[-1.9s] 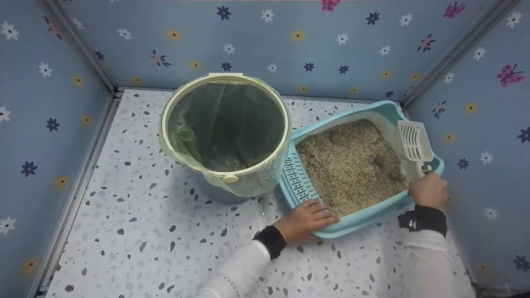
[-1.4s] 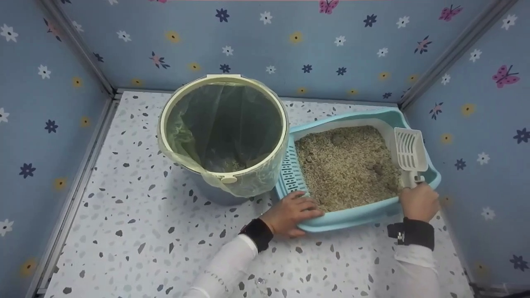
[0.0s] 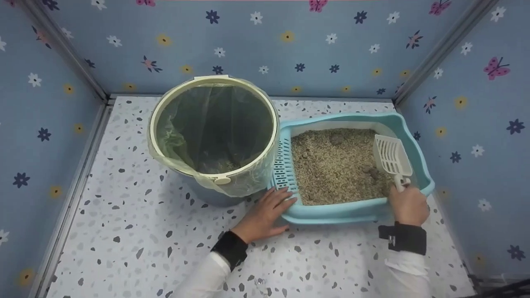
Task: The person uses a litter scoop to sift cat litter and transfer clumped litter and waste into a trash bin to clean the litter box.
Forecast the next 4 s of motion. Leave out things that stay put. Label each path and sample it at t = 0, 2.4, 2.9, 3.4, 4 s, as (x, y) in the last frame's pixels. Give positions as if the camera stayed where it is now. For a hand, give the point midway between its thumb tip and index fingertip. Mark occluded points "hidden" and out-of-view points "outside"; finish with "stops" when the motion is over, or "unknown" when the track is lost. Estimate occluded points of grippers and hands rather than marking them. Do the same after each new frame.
white slotted litter scoop: (393, 158) hidden (373, 167) (374, 152) (375, 139)
left hand: (286, 210) (160, 134) stops

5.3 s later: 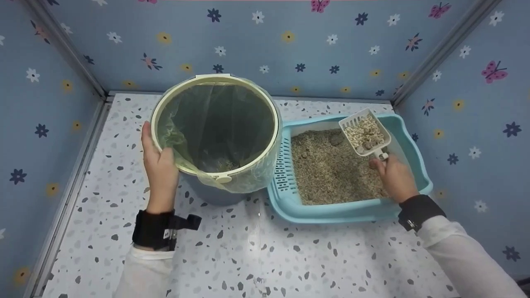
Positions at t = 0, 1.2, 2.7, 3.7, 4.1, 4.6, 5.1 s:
white slotted litter scoop: (366, 136) (353, 145) (355, 144) (358, 137) (345, 122) (299, 100) (256, 112)
small gray litter clumps: (369, 142) (352, 149) (357, 152) (351, 135) (336, 122) (289, 105) (255, 124)
right hand: (372, 158) (364, 166) (372, 165) (371, 158) (359, 141) (329, 119) (289, 118)

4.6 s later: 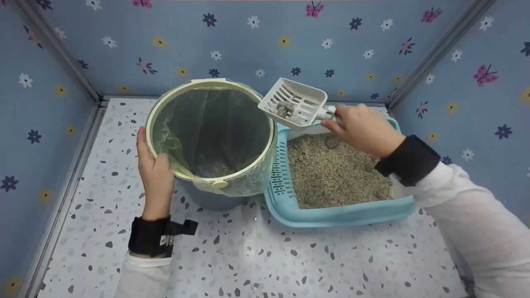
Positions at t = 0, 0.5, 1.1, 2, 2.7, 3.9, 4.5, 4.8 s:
white slotted litter scoop: (295, 104) (252, 117) (245, 117) (325, 112) (340, 155) (333, 154) (331, 152) (337, 143)
small gray litter clumps: (285, 109) (250, 128) hidden hidden hidden hidden hidden hidden
right hand: (324, 123) (285, 122) (280, 116) (349, 136) (354, 168) (340, 155) (333, 159) (333, 158)

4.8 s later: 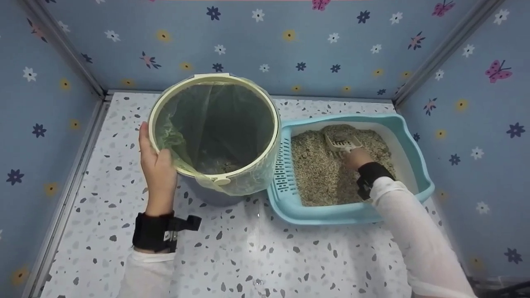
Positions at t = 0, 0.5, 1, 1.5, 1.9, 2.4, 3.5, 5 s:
white slotted litter scoop: (342, 140) (346, 136) (347, 140) (350, 139) (353, 135) (353, 135) (347, 143) (342, 135)
round gray litter clump: (340, 133) (342, 129) (343, 136) (343, 134) (354, 143) (356, 143) (352, 150) (352, 135)
right hand: (337, 155) (347, 153) (352, 160) (353, 161) (354, 161) (356, 161) (355, 166) (353, 157)

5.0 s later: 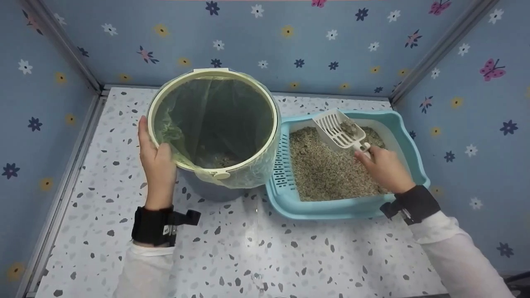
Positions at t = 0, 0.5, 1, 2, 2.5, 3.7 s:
white slotted litter scoop: (340, 131) (322, 108) (260, 106) (298, 93) (343, 108) (378, 183)
round gray litter clump: (350, 130) (331, 101) (259, 110) hidden hidden hidden
right hand: (351, 153) (340, 131) (291, 120) (327, 117) (367, 137) (394, 183)

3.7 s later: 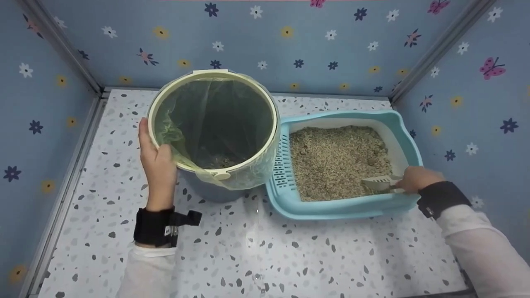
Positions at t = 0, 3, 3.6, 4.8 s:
white slotted litter scoop: (378, 183) hidden (374, 133) (374, 124)

